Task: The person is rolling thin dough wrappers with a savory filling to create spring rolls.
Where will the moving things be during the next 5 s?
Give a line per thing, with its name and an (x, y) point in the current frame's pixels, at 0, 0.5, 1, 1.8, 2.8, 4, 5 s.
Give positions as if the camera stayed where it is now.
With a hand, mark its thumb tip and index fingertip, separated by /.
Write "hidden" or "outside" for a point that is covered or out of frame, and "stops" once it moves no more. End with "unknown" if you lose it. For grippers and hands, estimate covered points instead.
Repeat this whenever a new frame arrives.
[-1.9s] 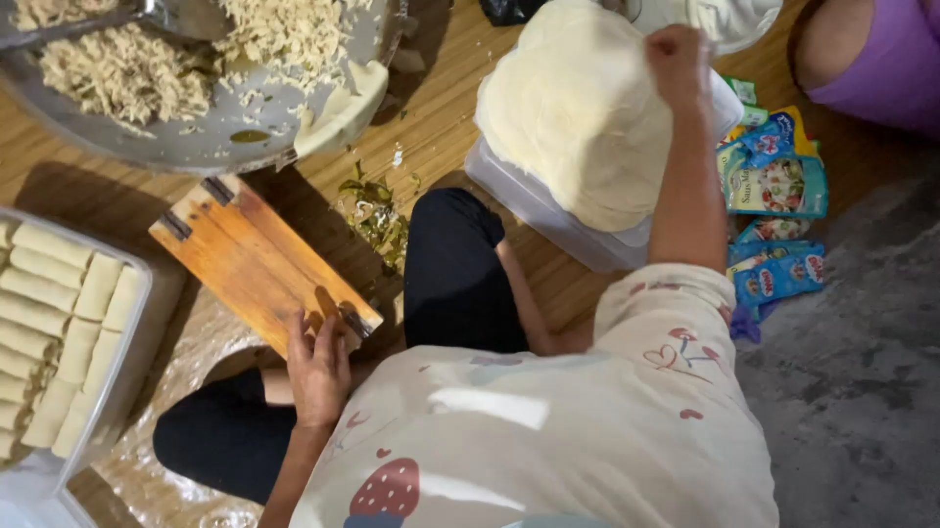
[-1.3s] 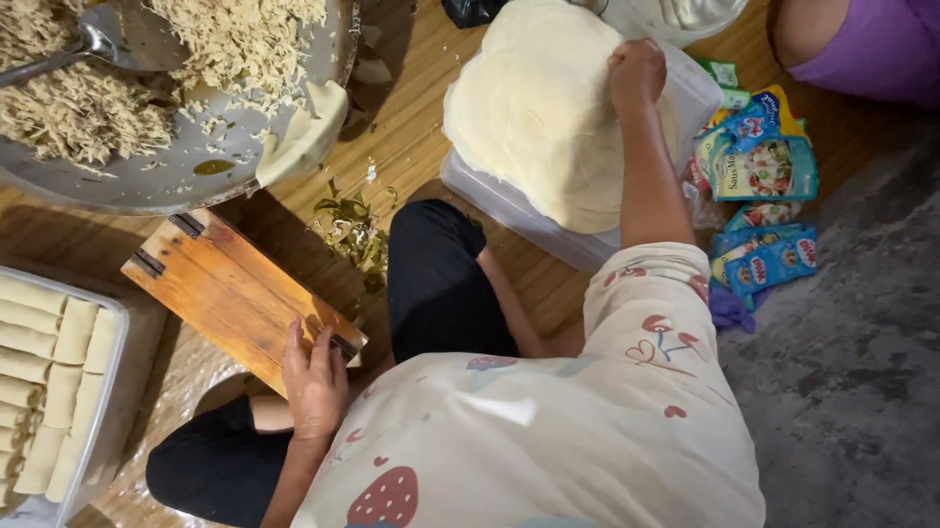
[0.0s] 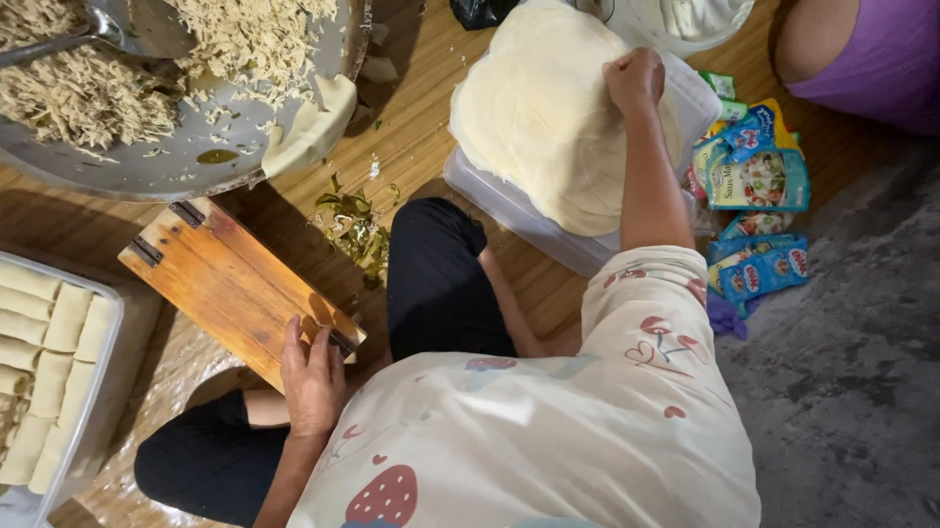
thin dough wrapper: hidden (569, 83) (541, 92) (548, 117) (256, 380) (212, 404) (198, 377)
left hand: (334, 353)/(328, 325) (334, 351)/(327, 324) (462, 168)/(477, 130) (527, 130)/(522, 134) (162, 387)/(203, 360) (162, 408)/(156, 381) (180, 406)/(155, 398)
right hand: (612, 68)/(620, 77) (587, 62)/(601, 40) (543, 100)/(532, 80) (572, 156)/(571, 128) (207, 329)/(216, 363) (235, 341)/(223, 334) (211, 367)/(210, 358)

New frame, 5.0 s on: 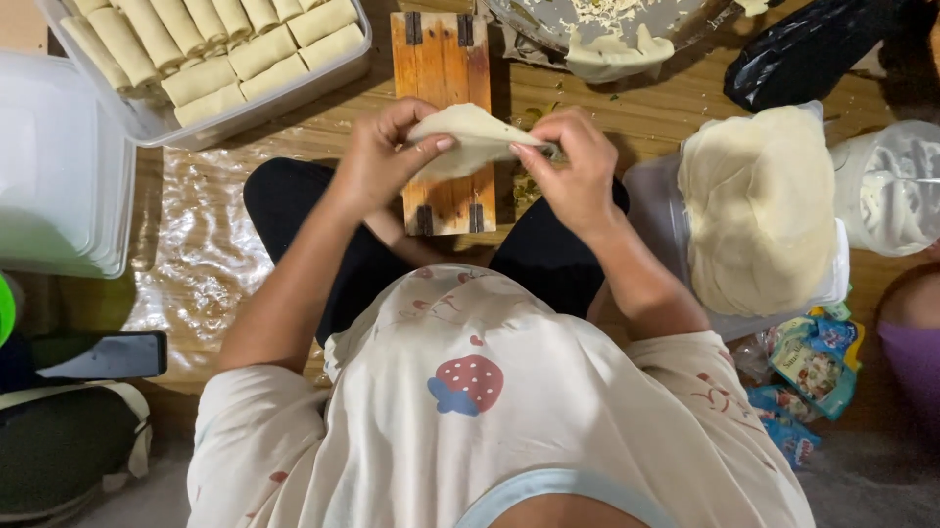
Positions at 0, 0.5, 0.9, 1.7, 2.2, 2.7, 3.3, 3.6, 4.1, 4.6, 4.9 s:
thin dough wrapper: (470, 141) (471, 153) (441, 46) (438, 130) (423, 109) stops
pinch of shredded filling: hidden hidden hidden hidden hidden hidden hidden outside outside (415, 150) (419, 148)
left hand: (446, 149)/(444, 124) (425, 135)/(435, 134) (408, 76)/(425, 50) (423, 188)/(424, 157) (428, 195)/(409, 146) (427, 177)/(405, 133) (428, 175)/(406, 132) (426, 171)/(406, 129) (418, 180)/(398, 142) (402, 172)/(398, 165) (405, 165)/(407, 153)
right hand: (515, 148)/(535, 143) (511, 150)/(504, 137) (488, 77)/(474, 60) (476, 178)/(469, 154) (506, 67)/(501, 49) outside outside outside outside (439, 156)/(416, 137) (437, 157)/(431, 146)

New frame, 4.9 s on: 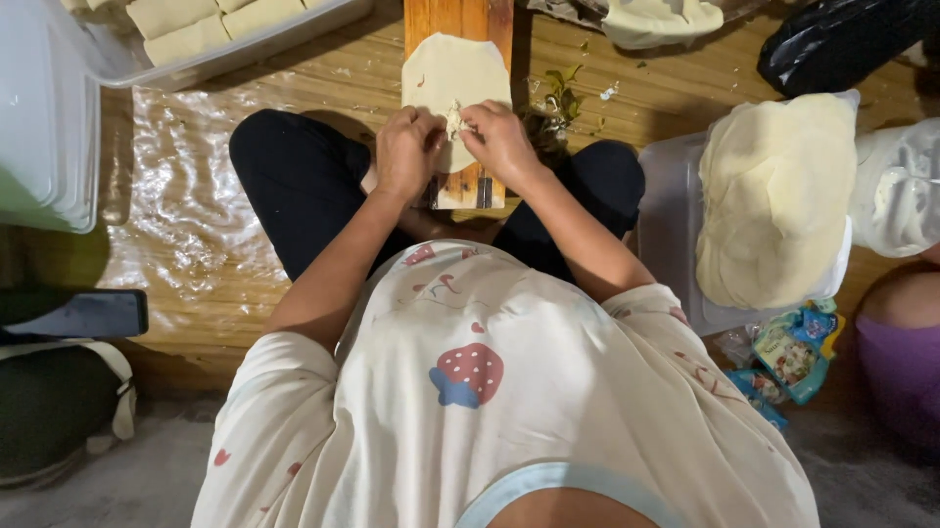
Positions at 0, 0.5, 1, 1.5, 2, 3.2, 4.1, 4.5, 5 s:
pinch of shredded filling: (452, 123) (459, 119) (453, 126) (451, 126) (446, 132) (463, 133) (471, 123) (465, 127) (465, 127)
left hand: (436, 140)/(440, 128) (454, 142)/(450, 138) (435, 135)/(436, 121) (432, 130)/(441, 114) (429, 151)/(434, 123) (438, 155)/(441, 140) (472, 145)/(470, 138) (462, 170)/(461, 172) (460, 155)/(456, 141)
right hand: (470, 134)/(465, 122) (473, 139)/(464, 121) (469, 125)/(463, 117) (468, 127)/(460, 121) (462, 136)/(458, 130) (495, 142)/(486, 132) (516, 136)/(512, 128) outside/(706, 16) (481, 147)/(482, 144)

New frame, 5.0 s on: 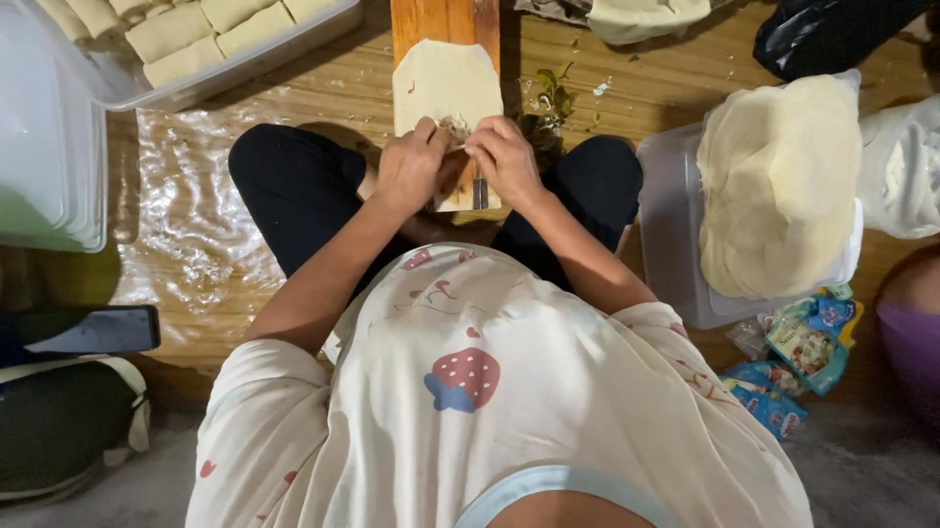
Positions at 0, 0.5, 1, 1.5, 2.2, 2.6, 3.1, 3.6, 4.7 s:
thin dough wrapper: (446, 91) (447, 95) (448, 88) (448, 89) (424, 83) (431, 88) (433, 84) (428, 70) (432, 76)
left hand: (447, 158)/(441, 143) (434, 137)/(435, 134) (436, 137)/(441, 110) (471, 172)/(467, 127) (449, 170)/(456, 121) (458, 160)/(448, 120) (421, 133)/(407, 130) (424, 135)/(422, 126) (445, 149)/(436, 129)
right hand: (467, 149)/(468, 145) (472, 131)/(468, 126) (475, 132)/(475, 119) (490, 146)/(514, 113) (452, 195)/(485, 160) (484, 192)/(494, 160) (441, 138)/(441, 132) (416, 96)/(419, 77) (441, 98)/(444, 86)

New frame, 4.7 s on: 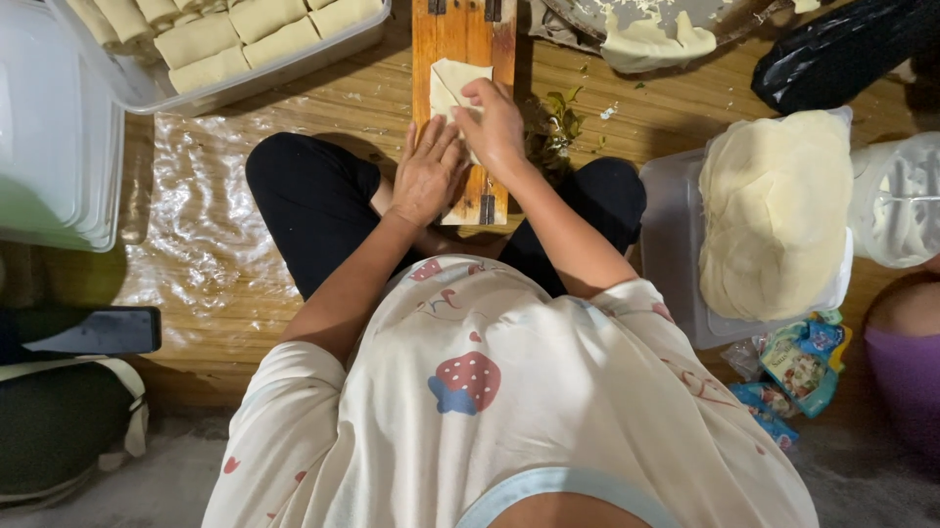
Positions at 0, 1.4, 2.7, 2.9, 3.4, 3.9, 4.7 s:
thin dough wrapper: (455, 91) (474, 99) (474, 79) (476, 78) (462, 143) (454, 145) (444, 158)
left hand: (464, 161)/(456, 142) (454, 149)/(463, 114) (458, 113)/(468, 63) (460, 97)/(463, 62) (448, 137)/(429, 111) (448, 165)/(452, 111) (447, 155)/(434, 160)
right hand: (462, 113)/(467, 101) (483, 148)/(477, 117) (484, 111)/(484, 71) (488, 95)/(488, 79) (480, 144)/(494, 129) (457, 166)/(458, 119) (454, 165)/(452, 153)

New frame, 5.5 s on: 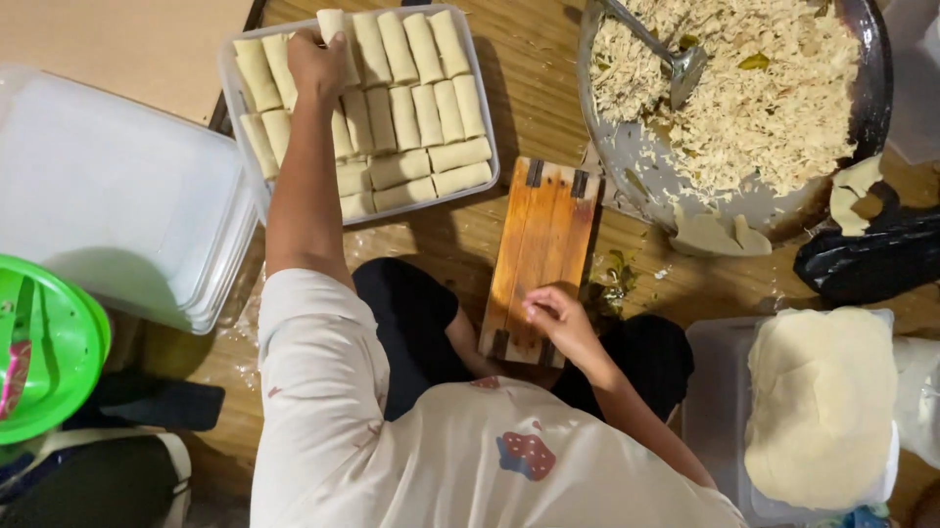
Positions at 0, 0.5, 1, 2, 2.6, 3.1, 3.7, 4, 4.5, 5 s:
thin dough wrapper: hidden hidden hidden (912, 402) (936, 453) outside (755, 245) (622, 230) (514, 307) (542, 295)
left hand: (336, 39)/(327, 45) (350, 46)/(337, 30) (402, 115)/(400, 121) (626, 285)/(643, 259) (643, 290)/(661, 264) (660, 304)/(677, 279) (715, 293)/(702, 228) (580, 245)/(592, 229) (551, 254)/(536, 278) (508, 304)/(509, 292)
right hand: (529, 314)/(527, 301) (544, 320)/(542, 308) (778, 409)/(778, 405) outside/(934, 401) outside outside (820, 265)/(836, 232) (684, 246)/(693, 211) (568, 266)/(553, 258) (559, 310)/(565, 302)

